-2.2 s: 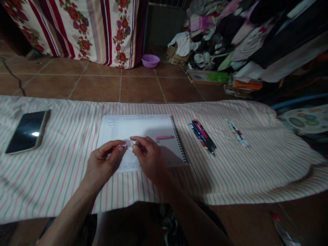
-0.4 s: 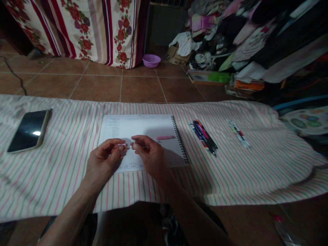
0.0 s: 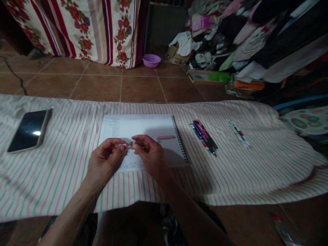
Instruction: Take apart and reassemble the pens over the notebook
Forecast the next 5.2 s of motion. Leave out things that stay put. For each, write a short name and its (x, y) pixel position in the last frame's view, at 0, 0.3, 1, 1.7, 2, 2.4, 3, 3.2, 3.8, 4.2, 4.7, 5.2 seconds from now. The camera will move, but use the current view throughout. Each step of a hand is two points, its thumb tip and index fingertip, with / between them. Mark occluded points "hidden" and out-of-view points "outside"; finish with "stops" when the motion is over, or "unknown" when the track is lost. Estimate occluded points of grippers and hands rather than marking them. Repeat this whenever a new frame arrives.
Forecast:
left hand: (128, 146)/(125, 144) (129, 146)/(125, 144) (129, 146)/(125, 144) (130, 146)/(125, 144) (129, 146)/(126, 144) (129, 146)/(126, 144) (129, 146)/(126, 144) (129, 146)/(126, 144) (129, 146)/(128, 145) (128, 145)/(127, 141) (117, 146)/(120, 143) (122, 147)/(123, 146)

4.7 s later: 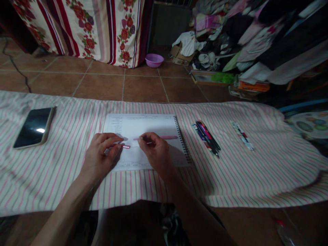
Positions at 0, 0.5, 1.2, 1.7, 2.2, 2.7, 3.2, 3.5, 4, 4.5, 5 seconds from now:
white pen ink refill: hidden hidden hidden hidden hidden hidden (156, 142) (156, 142) (156, 142) (148, 146) (146, 138)
small white pen clicker piece: (136, 139) (134, 140) (133, 140) (132, 142) (133, 143) (132, 143) (130, 143) hidden hidden hidden hidden
left hand: (120, 145)/(123, 141) (124, 146)/(126, 145) (121, 144)/(126, 143) (122, 146)/(127, 144) (125, 146)/(128, 145) (125, 145)/(129, 145) (126, 146)/(129, 145) (126, 145)/(127, 143) stops
right hand: (139, 140)/(140, 141) (137, 141)/(137, 141) (140, 139)/(139, 139) (135, 141)/(135, 142) (134, 145)/(133, 144) (132, 144)/(131, 142) (133, 143)/(128, 142) (134, 144)/(126, 140) (150, 140)/(146, 138) (149, 145)/(145, 144) (151, 142)/(146, 140)

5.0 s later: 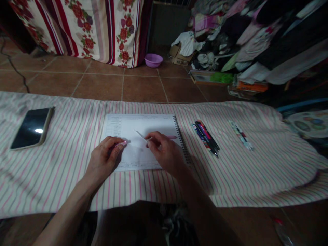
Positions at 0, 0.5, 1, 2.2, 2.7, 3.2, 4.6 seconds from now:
white pen ink refill: (145, 139) (154, 131) (151, 135) (145, 139) (138, 141) stops
left hand: (123, 145)/(125, 144) (123, 145)/(125, 144) (122, 146)/(124, 145) (126, 147)/(128, 146) (128, 147)/(129, 146) (128, 147)/(130, 146) (132, 149)/(130, 148)
right hand: (151, 142)/(145, 140) (156, 138)/(151, 128) (155, 133)/(150, 133) (147, 136)/(141, 137) (139, 139)/(134, 141) (137, 140)/(133, 142) (136, 139)/(140, 146)

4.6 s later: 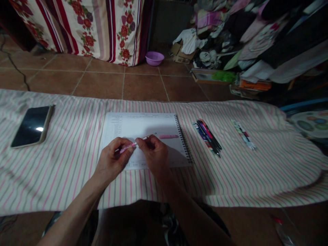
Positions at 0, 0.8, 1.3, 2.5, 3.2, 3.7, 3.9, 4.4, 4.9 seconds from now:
pink pen barrel: (127, 148) (127, 148) (124, 149) (125, 147) (123, 147) (120, 149) (119, 149) (121, 150) (123, 151)
white pen ink refill: (140, 141) (142, 141) (140, 139) (138, 138) (135, 139) (133, 139) (133, 138) (135, 139) (136, 141)
right hand: (137, 138)/(140, 146) (135, 139)/(141, 146) (133, 141)/(136, 140) (136, 139)/(135, 141) (132, 142)/(130, 141) (134, 142)/(134, 138) (141, 138)/(141, 133) stops

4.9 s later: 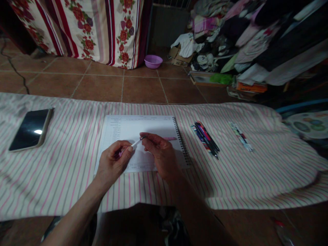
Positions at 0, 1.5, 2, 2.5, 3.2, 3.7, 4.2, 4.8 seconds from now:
right hand: (141, 140)/(140, 134) (141, 141)/(138, 138) (139, 141)/(137, 137) (137, 139)/(133, 135) (136, 139)/(133, 134) (137, 138)/(134, 133) (140, 135)/(136, 133) (148, 130)/(145, 130)

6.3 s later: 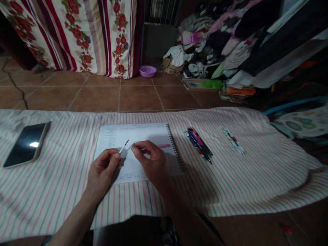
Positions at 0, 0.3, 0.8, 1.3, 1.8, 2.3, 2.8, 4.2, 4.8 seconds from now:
white pen ink refill: (122, 149) (122, 149) (121, 150) (123, 157) (124, 158) (124, 157) (125, 157) (127, 156) (127, 156)
left hand: (121, 154)/(120, 156) (119, 155)/(119, 156) (118, 155)/(118, 156) (117, 164)/(117, 163) (118, 163)/(117, 164) (119, 163)/(118, 164) (120, 163)/(118, 164) (123, 162)/(121, 164) (123, 161)/(122, 164)
right hand: (133, 148)/(131, 149) (133, 150)/(132, 150) (132, 150)/(133, 153) (138, 151)/(138, 155) (139, 154)/(140, 156) (139, 155)/(138, 155) (140, 153)/(138, 152) (137, 148)/(137, 146) (137, 149)/(136, 147)

